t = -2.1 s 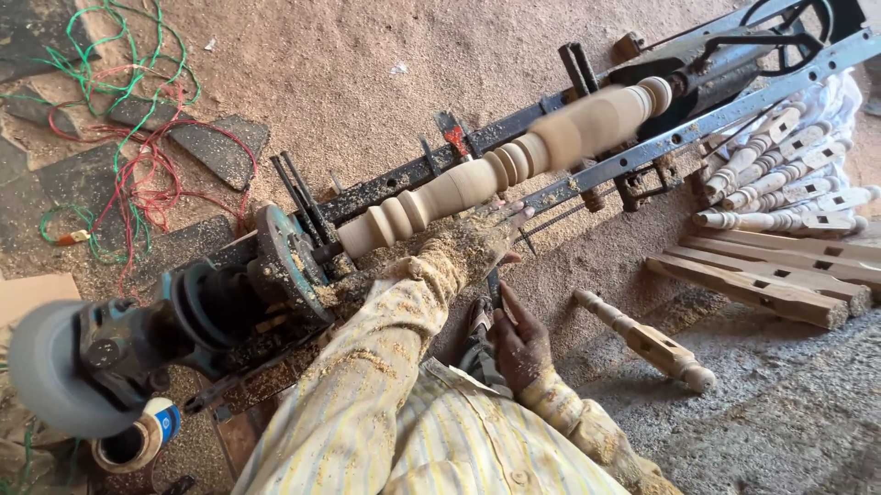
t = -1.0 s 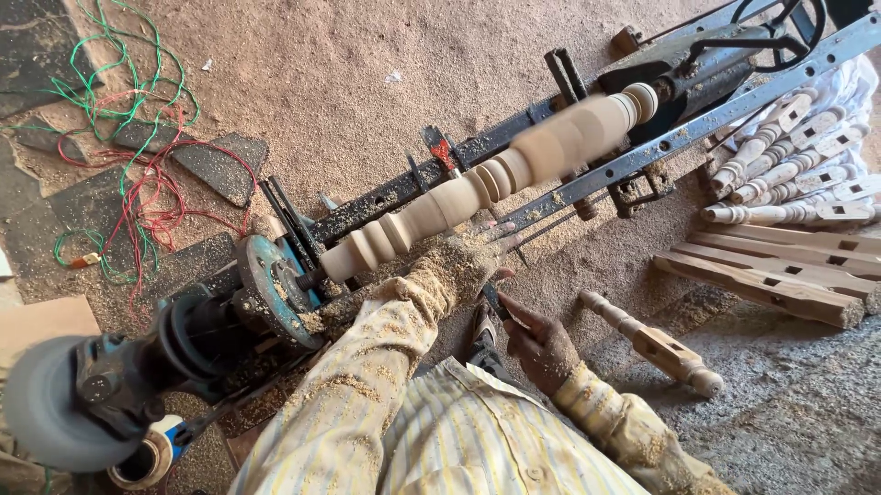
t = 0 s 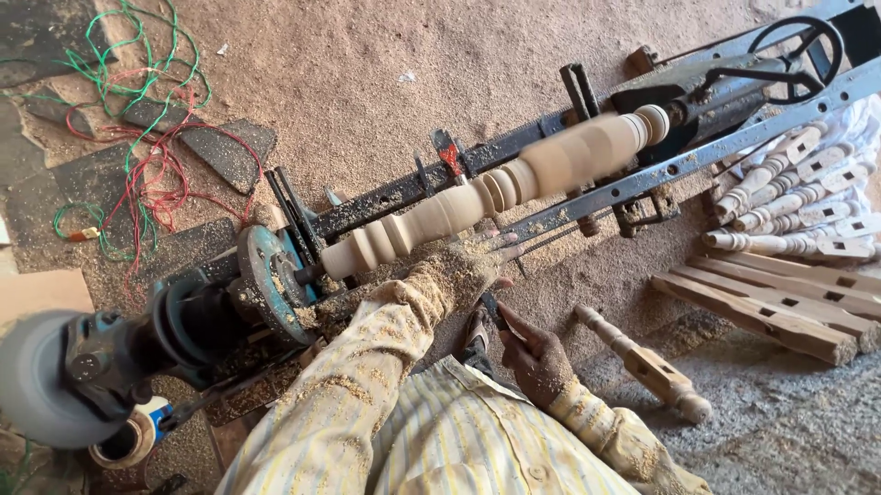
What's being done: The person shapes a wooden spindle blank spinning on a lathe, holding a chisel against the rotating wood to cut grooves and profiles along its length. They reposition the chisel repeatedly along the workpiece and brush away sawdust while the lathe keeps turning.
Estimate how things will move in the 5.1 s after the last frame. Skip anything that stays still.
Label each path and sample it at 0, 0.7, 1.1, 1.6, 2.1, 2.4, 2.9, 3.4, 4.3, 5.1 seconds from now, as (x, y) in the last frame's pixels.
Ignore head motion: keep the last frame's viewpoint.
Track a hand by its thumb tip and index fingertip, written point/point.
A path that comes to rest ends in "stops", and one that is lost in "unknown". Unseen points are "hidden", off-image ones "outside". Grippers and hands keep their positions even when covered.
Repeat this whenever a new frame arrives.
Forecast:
dark metal chisel: (493, 307) (489, 304) (494, 304) (496, 308) (498, 307) (501, 307) (502, 307) (479, 312) (464, 315) (464, 317)
left hand: (512, 288)/(521, 249) (508, 286)/(517, 249) (520, 282)/(527, 243) (517, 288)/(523, 251) (521, 287)/(529, 245) (517, 291)/(523, 254) (518, 290)/(523, 250) (502, 296)/(512, 254) (489, 292)/(500, 254) (483, 299)/(494, 264)
right hand: (503, 338)/(498, 307) (497, 340)/(493, 308) (499, 338)/(498, 308) (505, 340)/(501, 310) (511, 339)/(504, 308) (517, 336)/(508, 306) (521, 332)/(511, 302) (493, 339)/(482, 309) (462, 348)/(463, 317) (478, 343)/(468, 311)

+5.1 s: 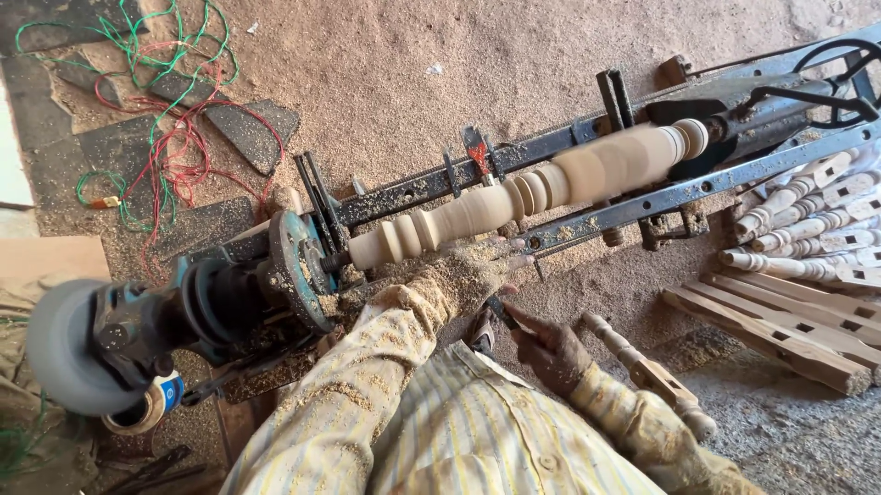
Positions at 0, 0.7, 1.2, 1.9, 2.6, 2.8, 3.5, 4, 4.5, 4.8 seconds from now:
left hand: (515, 293)/(528, 258) (517, 291)/(528, 257) (521, 294)/(533, 257) (505, 304)/(512, 263) (495, 311)/(498, 270) (493, 311)/(497, 271) (492, 312)/(494, 273) (488, 315)/(489, 276) (486, 317)/(487, 280) (484, 318)/(485, 283)

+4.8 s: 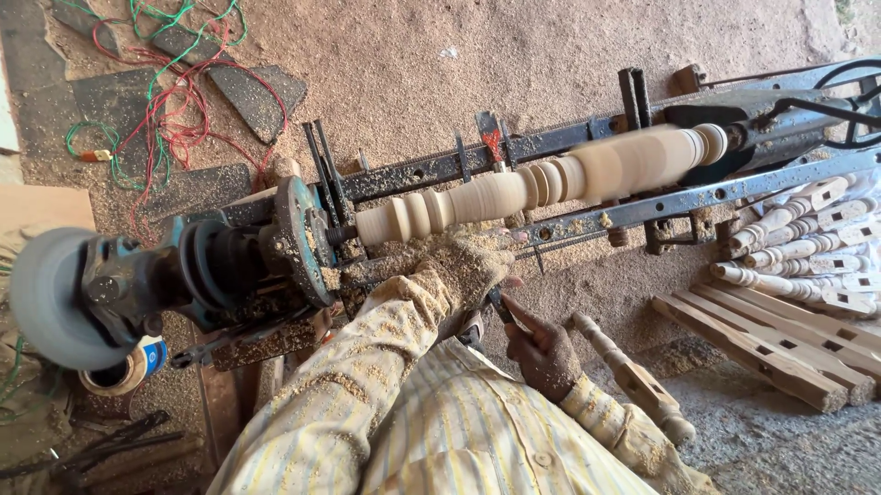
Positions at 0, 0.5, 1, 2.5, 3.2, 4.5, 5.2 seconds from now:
dark metal chisel: (498, 302) (491, 304) (486, 305) (509, 292) (513, 313) (518, 166) (518, 166)
wide chisel with red neck: (491, 140) (491, 140) (491, 140) (491, 140) (491, 140) (491, 140) (588, 129)
left hand: (477, 309)/(481, 274) (474, 310)/(478, 277) (477, 311)/(481, 280) (526, 274)/(526, 248) (521, 290)/(521, 262) unknown
right hand: (508, 332)/(505, 300) (497, 336)/(496, 303) (486, 334)/(491, 302) (506, 325)/(506, 294) (502, 344)/(505, 327) (597, 240)/(618, 210) (532, 259)/(523, 240)

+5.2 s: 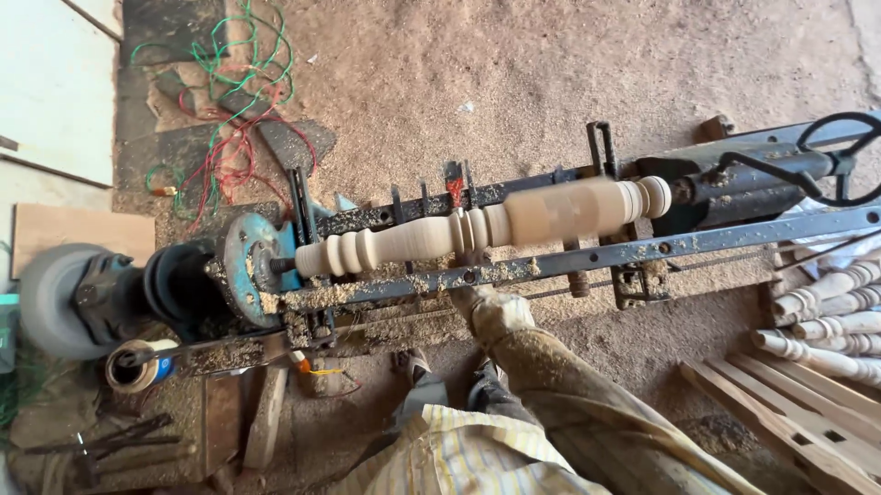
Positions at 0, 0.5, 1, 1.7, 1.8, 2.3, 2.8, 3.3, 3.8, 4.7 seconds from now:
wide chisel with red neck: (456, 191) (475, 323) (507, 294) (517, 294) (515, 292) (515, 289) (505, 287) (510, 290) (514, 298) (509, 306)
right hand: (463, 311)/(452, 294) (522, 385)/(526, 378) (544, 358)/(529, 337) (555, 344)/(531, 329) (553, 343)/(533, 324) (557, 337)/(536, 316) (549, 333)/(533, 310) (548, 340)/(527, 316) (541, 342)/(526, 324) (546, 353)/(527, 334)

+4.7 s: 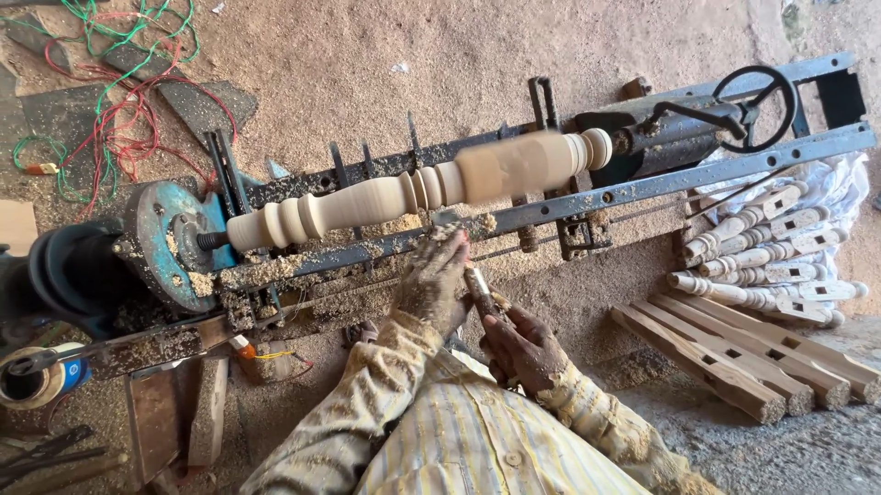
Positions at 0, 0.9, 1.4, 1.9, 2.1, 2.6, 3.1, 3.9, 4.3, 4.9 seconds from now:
wide chisel with red neck: (467, 261) (468, 259) (476, 251) (490, 243) (489, 239) (480, 245) (463, 251) (450, 258) (438, 262) (375, 285)
left hand: (455, 290)/(466, 244) (441, 271)/(463, 233) (463, 271)/(464, 235) (501, 281)/(473, 235) (505, 281)/(472, 230) (495, 275)/(467, 223) (463, 281)/(454, 227) (444, 277)/(450, 232) (434, 284)/(442, 240) (389, 320)/(387, 274)
right hand: (493, 321)/(483, 298) (518, 303)/(504, 293) (549, 276)/(516, 288) (547, 272)/(538, 277) (548, 266)/(524, 246) (524, 288)/(505, 265) (491, 303)/(483, 280) (457, 317)/(460, 291) (429, 323)/(438, 294) (438, 271)/(460, 244)

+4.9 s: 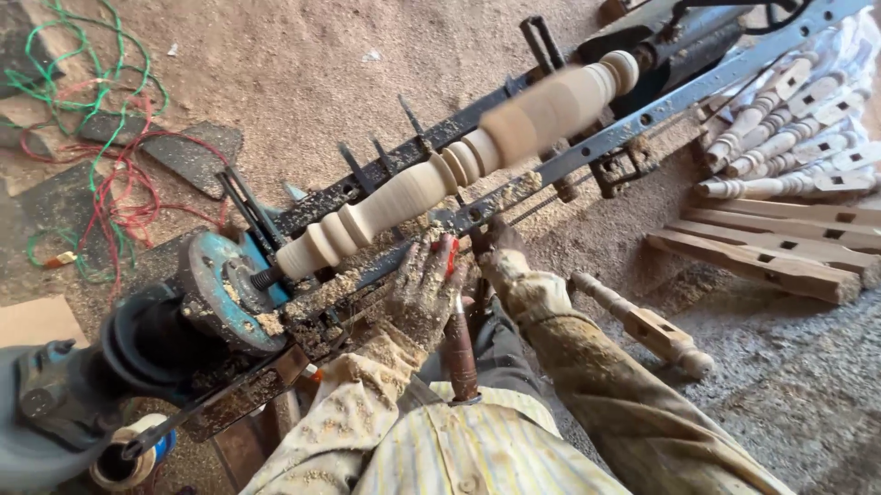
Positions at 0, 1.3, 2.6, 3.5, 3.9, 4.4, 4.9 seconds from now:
wide chisel with red neck: (453, 272) (477, 244) (473, 246) (473, 238) (473, 233) stops
thin pointed metal tool: (420, 133) (443, 129) stops
left hand: (474, 302)/(463, 257) (479, 253)/(475, 221) (468, 262)/(471, 233) (463, 233)/(477, 235) (463, 223)/(477, 230) (454, 221)/(477, 213) (471, 224)/(499, 211)
right hand: (484, 248)/(496, 216) (472, 312)/(483, 273) (452, 310)/(468, 271) (449, 302)/(468, 266) stops

